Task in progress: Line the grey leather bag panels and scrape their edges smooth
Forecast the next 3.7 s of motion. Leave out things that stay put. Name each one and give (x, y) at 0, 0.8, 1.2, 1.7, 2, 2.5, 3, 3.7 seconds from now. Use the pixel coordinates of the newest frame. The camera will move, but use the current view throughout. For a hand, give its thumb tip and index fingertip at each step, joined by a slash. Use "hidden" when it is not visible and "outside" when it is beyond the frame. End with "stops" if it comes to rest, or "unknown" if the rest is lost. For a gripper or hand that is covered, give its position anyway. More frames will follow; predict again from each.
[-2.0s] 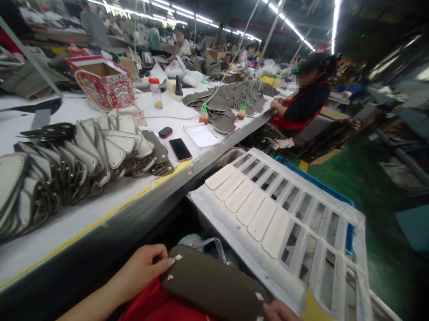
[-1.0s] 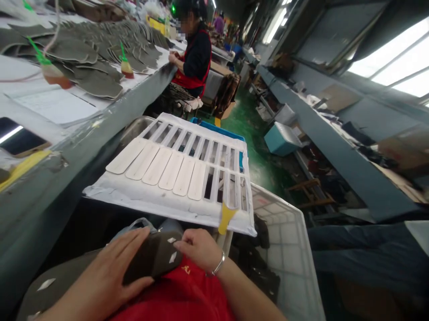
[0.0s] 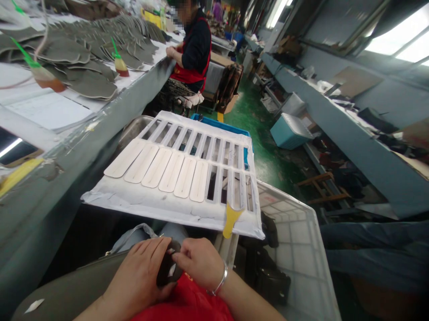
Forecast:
grey leather bag shell with metal studs: (101, 285) (108, 287) (71, 302) (65, 300) (60, 300) (67, 296) (81, 300) (95, 306)
left hand: (164, 270)/(170, 242) (15, 308)/(15, 297) outside outside outside outside outside/(37, 276) outside/(96, 280)
right hand: (175, 257)/(184, 262) (174, 252)/(185, 247) outside/(54, 277) outside/(41, 281) outside/(35, 284) outside/(14, 299) outside/(119, 254) (99, 301)/(123, 264)

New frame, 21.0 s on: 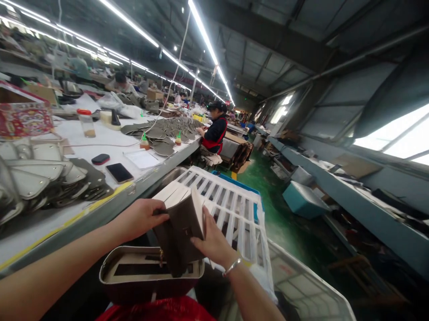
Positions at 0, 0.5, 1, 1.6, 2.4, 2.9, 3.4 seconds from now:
grey leather bag shell with metal studs: (149, 276) (149, 276) (144, 281) (146, 279) (152, 263) (150, 258) (149, 258)
white oblong insert with grey lining: (186, 225) (172, 224) (162, 252) (151, 267) (162, 264) (155, 261) (154, 259)
left hand: (169, 215)/(165, 219) (141, 227)/(145, 224) (125, 258)/(134, 251) (124, 257)/(125, 244) unknown
right hand: (194, 241)/(206, 207) (185, 241)/(188, 209) (173, 274)/(168, 232) (155, 291)/(152, 249) (189, 260)/(186, 243) (195, 258)/(193, 234) (204, 267)/(197, 238)

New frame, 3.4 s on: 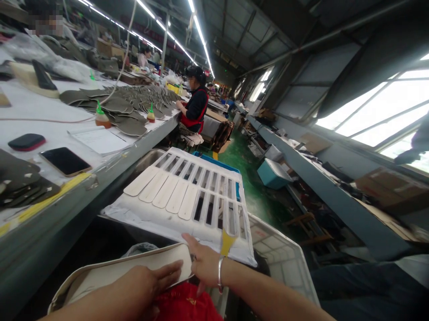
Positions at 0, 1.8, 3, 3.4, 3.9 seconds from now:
grey leather bag shell with metal studs: (122, 278) (134, 272) (132, 285) (131, 289) (133, 279)
left hand: (149, 306)/(185, 272) (163, 290)/(186, 275) unknown

